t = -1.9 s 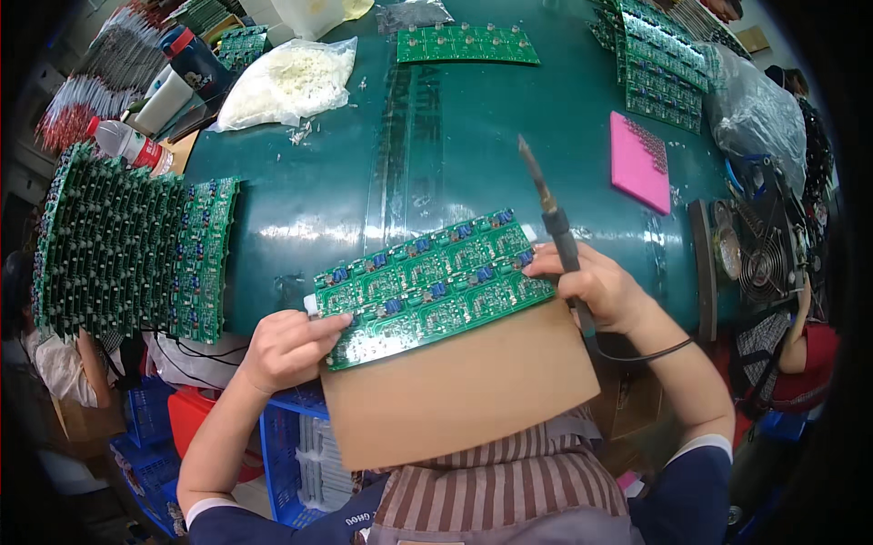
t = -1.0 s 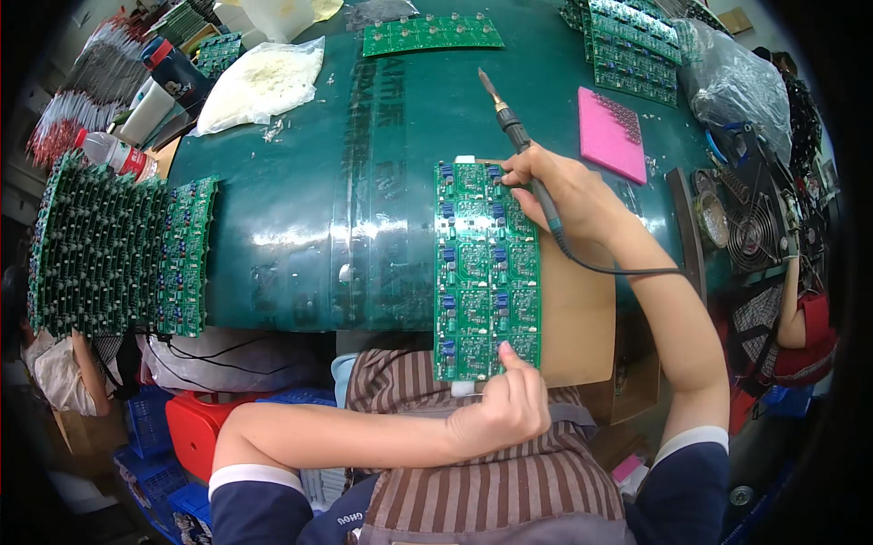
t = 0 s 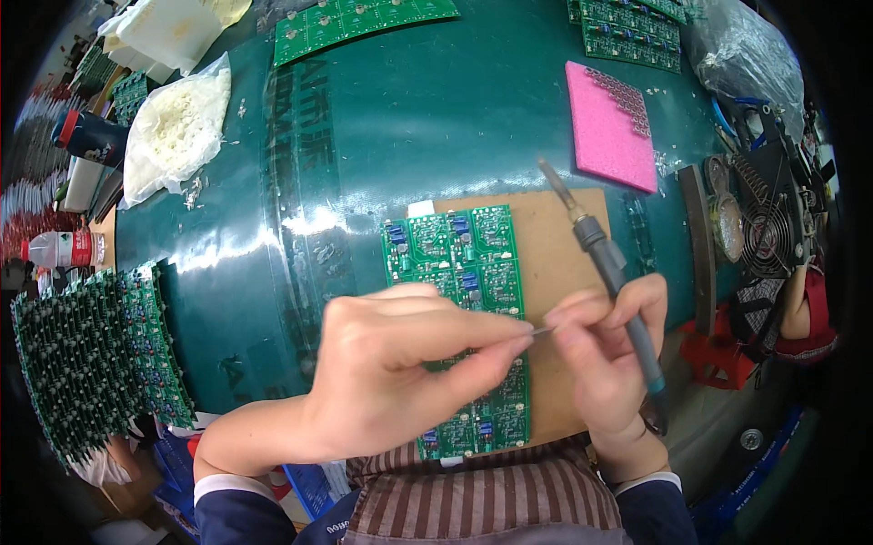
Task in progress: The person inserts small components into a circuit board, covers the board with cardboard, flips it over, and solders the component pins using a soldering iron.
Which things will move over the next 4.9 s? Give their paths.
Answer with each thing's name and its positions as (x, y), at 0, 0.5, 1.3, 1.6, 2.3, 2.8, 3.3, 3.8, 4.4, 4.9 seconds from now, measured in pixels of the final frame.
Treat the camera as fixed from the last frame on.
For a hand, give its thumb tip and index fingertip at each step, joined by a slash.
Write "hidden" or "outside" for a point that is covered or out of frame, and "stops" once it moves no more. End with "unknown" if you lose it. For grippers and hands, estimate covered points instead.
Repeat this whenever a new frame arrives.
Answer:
soldering iron: (603, 259) (603, 299) (584, 321) (581, 317) (591, 361) (584, 375) (583, 376) (728, 308) (588, 412) (581, 415)
left hand: (498, 355)/(514, 334) (480, 255)/(481, 254) (474, 258)/(483, 246) (473, 259)/(485, 242) (482, 310)/(492, 295) (479, 307)/(490, 294) (488, 306)/(499, 294) (469, 310)/(489, 289) (489, 355)/(496, 351) (487, 350)/(498, 345)
right hand: (559, 331)/(617, 312) (604, 323)/(619, 290) (584, 339)/(599, 307) (582, 334)/(596, 305) (591, 378)/(609, 355) (584, 389)/(599, 368) (584, 389)/(598, 368) (728, 302)/(732, 296) (593, 423)/(605, 406) (586, 426)/(599, 408)

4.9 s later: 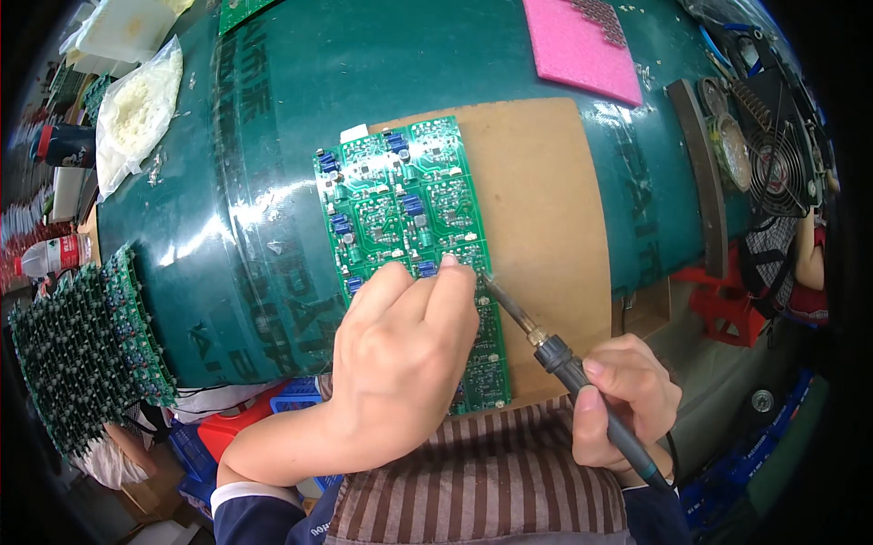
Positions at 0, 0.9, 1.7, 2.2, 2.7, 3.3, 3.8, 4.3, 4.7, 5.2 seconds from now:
soldering iron: (570, 372) (583, 406) (565, 418) (558, 420) (654, 371) (618, 386) (576, 402) (572, 408) (570, 415) (673, 336)
left hand: (450, 295)/(460, 286) (458, 350)/(465, 340) (463, 350)/(476, 340) (457, 347)/(467, 333) (443, 379)/(465, 357) (454, 376)/(466, 353) (466, 355)/(476, 343) (460, 347)/(467, 341) (458, 349)/(464, 341) (461, 369)/(471, 349)
right hand: (578, 387)/(592, 364) (588, 420)/(604, 400) (573, 433)/(585, 416) (563, 435)/(576, 420) (660, 390)/(675, 375) (631, 409)/(647, 385) (585, 416)/(596, 397) (577, 420)/(590, 401) (576, 426)/(588, 410) (683, 353)/(694, 336)

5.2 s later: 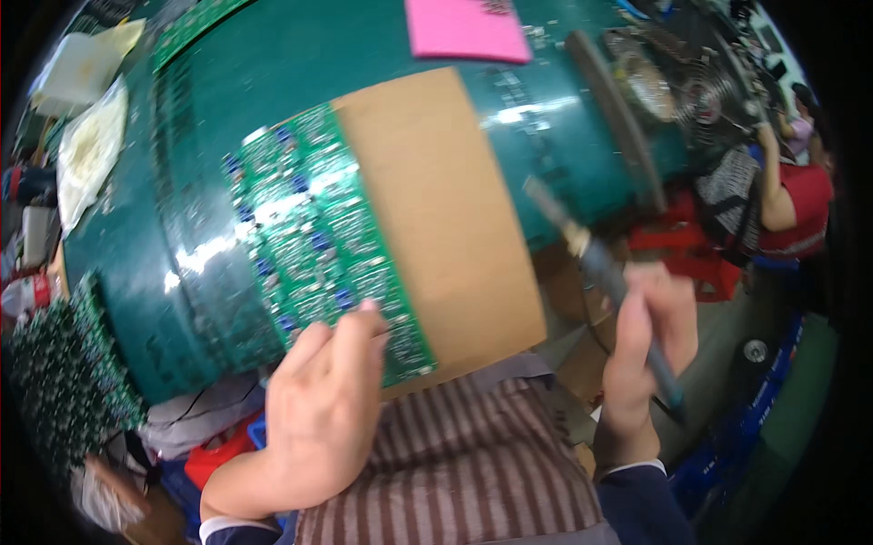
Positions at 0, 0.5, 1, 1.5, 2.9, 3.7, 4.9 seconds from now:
soldering iron: (610, 281) (634, 249) (514, 368) (523, 411) (541, 394) (368, 200) (361, 210)
left hand: (375, 343)/(377, 319) (386, 383)/(396, 357) (386, 368)/(392, 344) (393, 361)/(396, 350) (390, 369)/(397, 358) (261, 177)/(249, 168) (276, 196)/(270, 179)
right hand: (627, 298)/(635, 275) (653, 272)/(654, 251) (527, 378)/(529, 356) (541, 422)/(546, 403) (556, 407)/(563, 385) (382, 211)/(380, 178) (378, 226)/(371, 189)

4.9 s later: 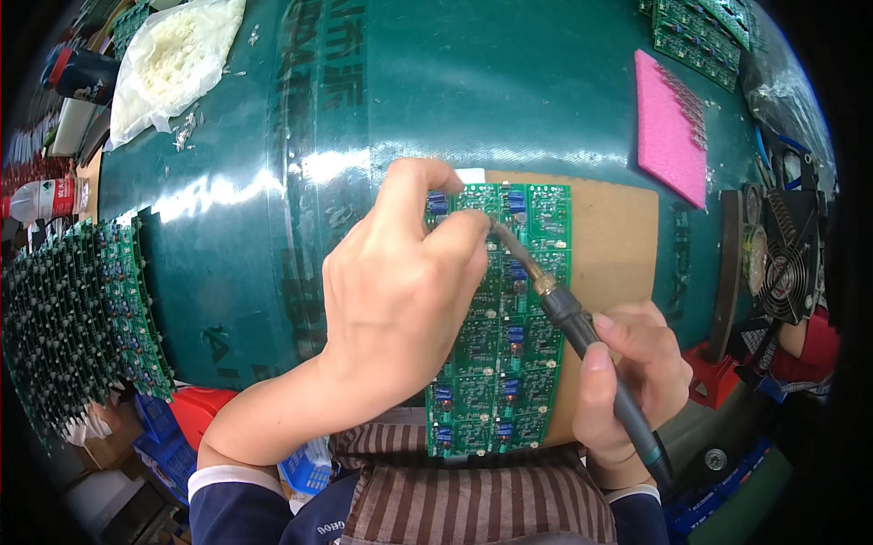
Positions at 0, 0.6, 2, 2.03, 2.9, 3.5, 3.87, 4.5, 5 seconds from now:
soldering iron: (577, 328) (571, 385) (567, 388) (568, 388) (703, 352) (567, 430) (561, 426) (556, 429) (562, 464)
thin solder wire: hidden hidden hidden hidden hidden hidden (490, 338) (487, 340) (489, 395)
left hand: (457, 242)/(465, 228) (468, 306)/(460, 292) (458, 308)/(479, 283) (458, 308)/(480, 283) (439, 349)/(449, 343) (457, 355)/(459, 351) (459, 348)/(467, 343) (455, 358)/(466, 351) (462, 402)/(462, 394)
right hand: (585, 348)/(600, 321) (572, 404)/(592, 378) (568, 402)/(586, 381) (571, 402)/(589, 381) (701, 383)/(714, 364) (575, 443)/(588, 429) (569, 442)/(581, 428) (565, 444)/(578, 428) (569, 474)/(581, 466)

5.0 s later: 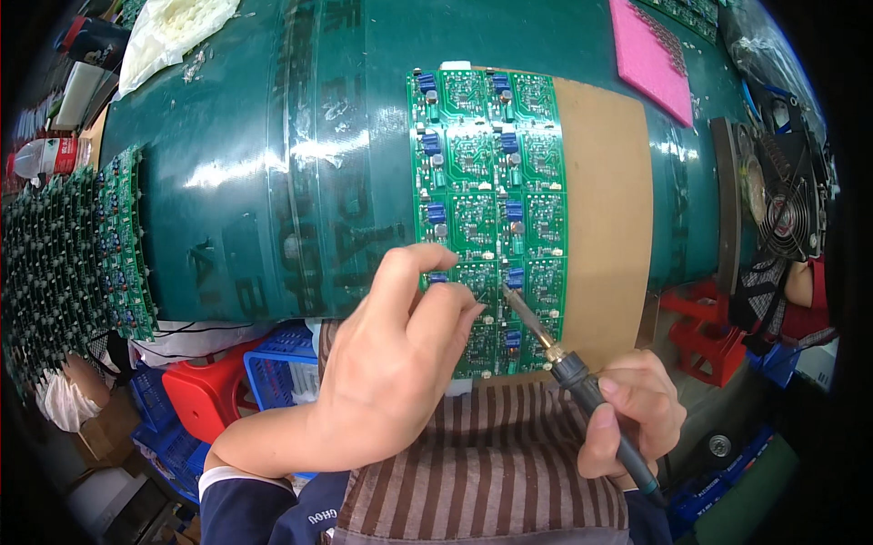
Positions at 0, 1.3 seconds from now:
soldering iron: (582, 388) (564, 394)
right hand: (592, 405)/(606, 385) (572, 408)/(587, 390)

